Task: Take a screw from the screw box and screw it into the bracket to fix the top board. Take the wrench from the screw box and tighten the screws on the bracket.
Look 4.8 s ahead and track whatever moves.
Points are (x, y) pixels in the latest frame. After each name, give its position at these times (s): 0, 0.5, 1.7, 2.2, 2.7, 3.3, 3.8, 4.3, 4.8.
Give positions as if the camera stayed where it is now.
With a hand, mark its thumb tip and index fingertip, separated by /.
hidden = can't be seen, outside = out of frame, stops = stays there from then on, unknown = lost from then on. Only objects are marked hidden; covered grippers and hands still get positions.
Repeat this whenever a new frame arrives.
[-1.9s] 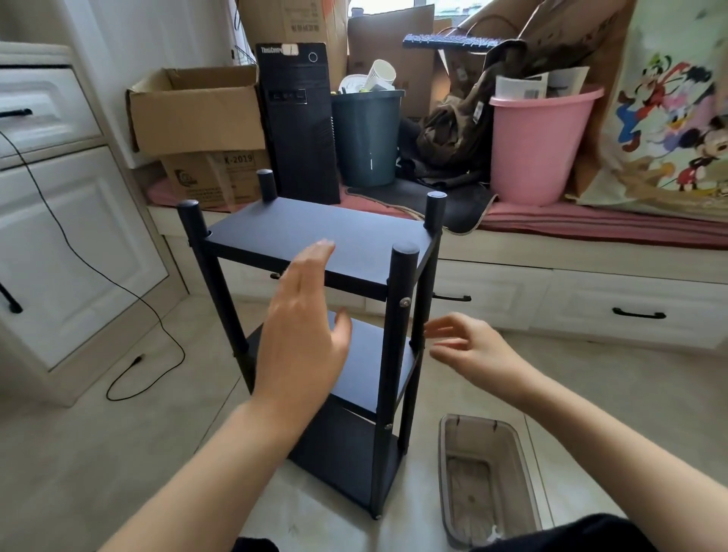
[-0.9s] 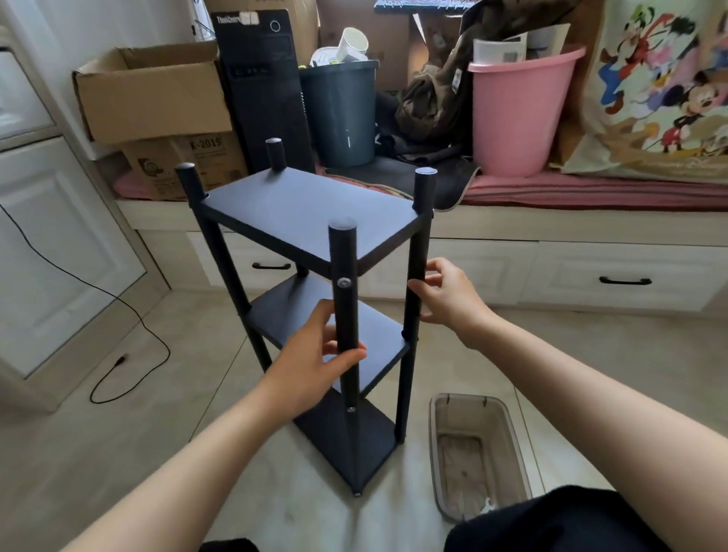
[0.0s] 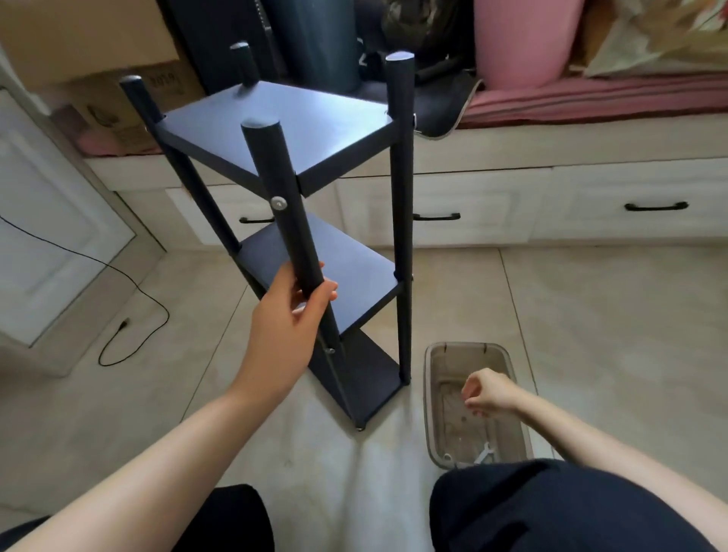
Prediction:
black three-tier shelf rack: (326, 271) (342, 269) (333, 272) (232, 303) (200, 337) (193, 332) (198, 317) (187, 319) (181, 317)
small silver wrench: (483, 455) hidden (458, 384) (396, 304) (293, 196) (252, 199) (166, 134) (134, 104) (111, 108)
left hand: (328, 279)/(327, 265) (330, 277)/(328, 263) (335, 272)/(331, 267) (195, 222)/(206, 220) (200, 236)/(218, 232) (200, 228)/(213, 233) (193, 215)/(212, 244) (181, 213)/(205, 244) (172, 214)/(193, 245)
right hand: (466, 404)/(463, 399) (476, 441)/(469, 432) (457, 384)/(453, 385) (418, 293)/(411, 297) (340, 206)/(338, 203) (299, 219)/(291, 226) (240, 166)/(226, 181) (218, 134)/(211, 140) (199, 146)/(187, 156)

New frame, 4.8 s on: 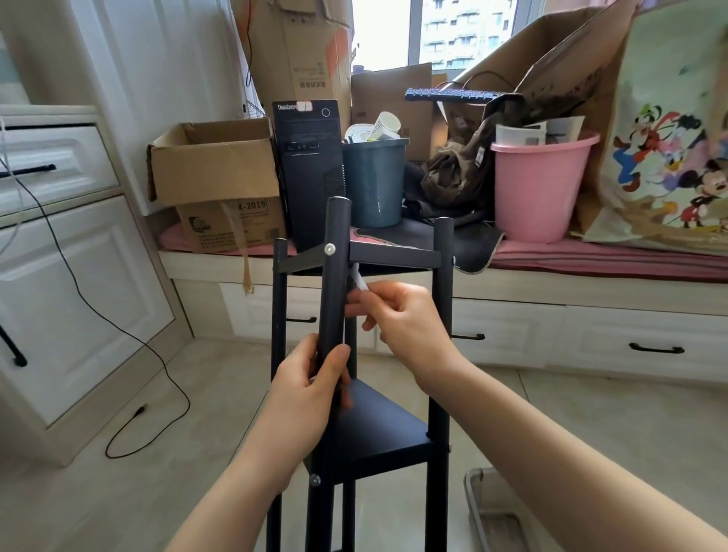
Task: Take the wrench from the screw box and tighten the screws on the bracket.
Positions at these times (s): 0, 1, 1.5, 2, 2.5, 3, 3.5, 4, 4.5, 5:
black three-tier shelf rack: (361, 427) (357, 428) (356, 430) (356, 430) (352, 427) (351, 428) (348, 431) (344, 430) (340, 425) (338, 430)
small silver wrench: (359, 280) (358, 277) (355, 276) (352, 272) (356, 275) (355, 275) (345, 276) (330, 275) (333, 275) (338, 278)
left hand: (344, 340)/(347, 362) (341, 345)/(344, 358) (339, 347)/(342, 358) (341, 347)/(345, 351) (330, 345)/(336, 353) (327, 345)/(333, 351) (323, 351)/(323, 361) (318, 352)/(316, 363) (312, 346)/(315, 354) (307, 348)/(311, 358)
right hand: (364, 291)/(350, 295) (354, 293)/(348, 281) (346, 288)/(342, 283) (344, 276)/(338, 278) (350, 285)/(340, 302) (359, 283)/(346, 290) (340, 282)/(333, 283) (326, 284)/(321, 278) (328, 287)/(318, 294) (337, 290)/(343, 315)

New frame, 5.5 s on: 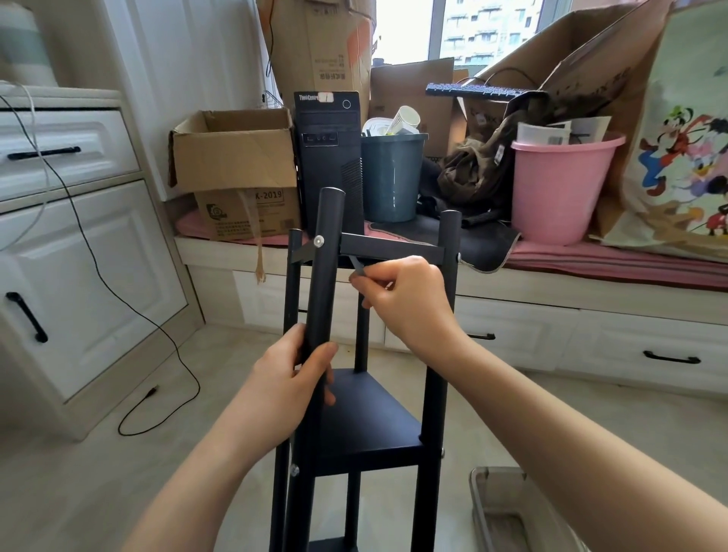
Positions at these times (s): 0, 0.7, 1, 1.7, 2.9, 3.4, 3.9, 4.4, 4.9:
black three-tier shelf rack: (355, 421) (356, 422) (357, 421) (355, 423) (386, 411) (387, 423) (382, 421) (366, 413) (367, 413)
small silver wrench: (358, 267) (344, 268) (342, 270) (410, 305) (429, 297) (392, 321) (353, 319) (425, 275) (388, 290)
left hand: (330, 339)/(333, 346) (333, 342)/(333, 349) (333, 342)/(335, 347) (321, 339)/(323, 355) (333, 365)/(330, 344) (312, 361)/(300, 328) (386, 439)/(382, 397) (368, 430)/(373, 372) (365, 413)/(360, 350)
right hand: (356, 274)/(350, 280) (337, 279)/(333, 269) (331, 276)/(325, 271) (420, 319)/(413, 331) (428, 313)/(417, 313) (397, 338)/(387, 330) (361, 336)/(350, 325) (419, 295)/(409, 299) (388, 303)/(375, 313)

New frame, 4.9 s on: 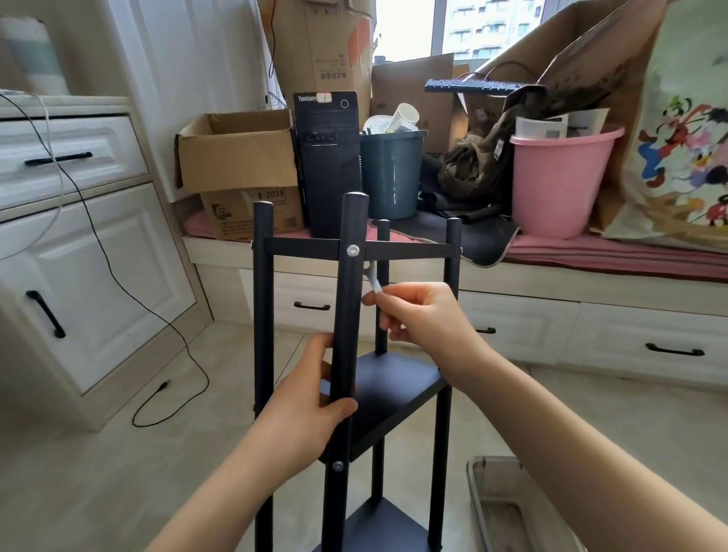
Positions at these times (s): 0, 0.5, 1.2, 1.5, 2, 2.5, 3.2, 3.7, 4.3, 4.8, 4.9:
black three-tier shelf rack: (355, 396) (349, 394) (345, 398) (347, 398) (345, 399) (333, 393) (339, 392) (337, 396) stops
small silver wrench: (374, 281) (358, 274) hidden hidden hidden (335, 275) (327, 273) (315, 275) (310, 272) (318, 279) (323, 277)
left hand: (353, 397)/(348, 338) (346, 395)/(337, 332) (340, 399)/(336, 340) (345, 400)/(340, 341) (342, 401)/(342, 341) (311, 394)/(307, 347) (290, 391)/(286, 352) stops
right hand: (374, 294)/(362, 303) (357, 282)/(342, 287) (347, 286)/(333, 277) (343, 285)/(332, 283) (337, 288)/(331, 294) (338, 290)/(329, 285) (328, 280)/(319, 280) (316, 284)/(315, 274) (316, 282)/(305, 282) (325, 297)/(314, 292) (328, 294)/(318, 288)

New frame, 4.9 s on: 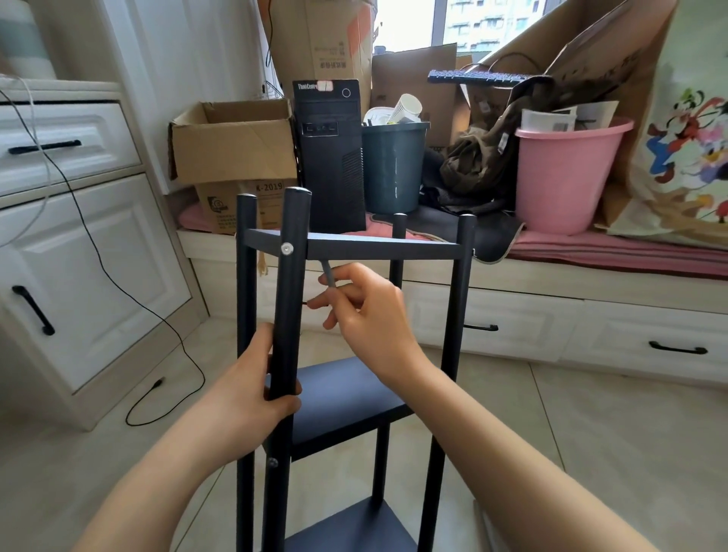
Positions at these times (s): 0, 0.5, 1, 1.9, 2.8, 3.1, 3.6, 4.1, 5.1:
black three-tier shelf rack: (339, 398) (341, 399) (343, 402) (348, 396) (349, 391) (372, 393) (386, 416) (398, 417) (390, 424)
small silver wrench: (329, 274) (327, 272) (320, 273) (378, 299) (449, 305) (452, 307) (441, 338) (414, 338) (384, 321)
left hand: (299, 397)/(292, 352) (294, 397)/(294, 349) (297, 399)/(301, 346) (293, 391)/(296, 343) (256, 367)/(255, 313) (270, 367)/(266, 329) (275, 373)/(270, 337) (295, 369)/(269, 305) (428, 416)/(426, 383)
right hand: (335, 292)/(324, 286) (340, 283)/(323, 273) (322, 284)/(319, 264) (388, 306)/(380, 304) (452, 317)/(443, 321) (458, 319)/(451, 320) (450, 350)/(442, 348) (426, 349)/(418, 348) (392, 334)/(380, 332)

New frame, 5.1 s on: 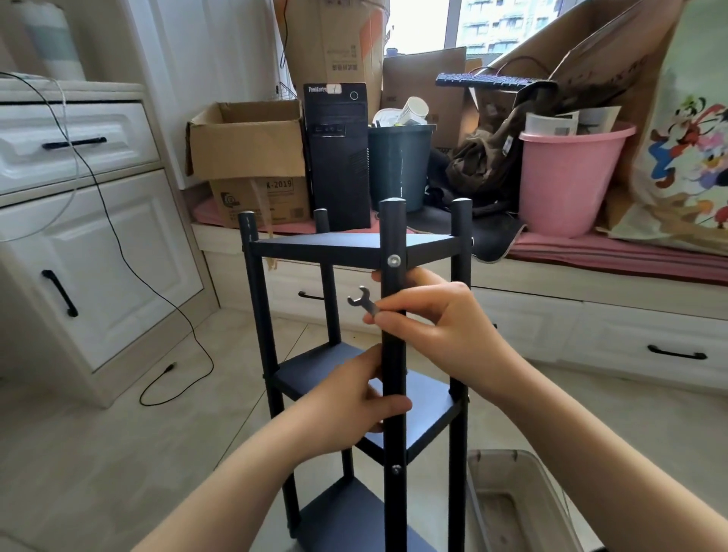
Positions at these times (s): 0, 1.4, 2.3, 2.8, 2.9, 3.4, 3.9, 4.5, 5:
black three-tier shelf rack: (371, 396) (354, 382) (348, 382) (341, 382) stops
small silver wrench: (367, 304) (355, 258) (347, 257) (341, 259) (339, 259) stops
left hand: (408, 393)/(408, 364) (346, 352)/(343, 330) (336, 357)/(328, 338) (330, 360)/(325, 337) (329, 360)/(325, 334) (333, 356)/(333, 327) (326, 356)/(323, 325) stops
right hand: (375, 316)/(363, 313) (360, 267)/(348, 266) (352, 265)/(342, 258) (339, 271)/(334, 259) (336, 269)/(331, 257) (328, 258)/(320, 248) (330, 263)/(324, 288) (331, 272)/(323, 272) (333, 271)/(334, 274)

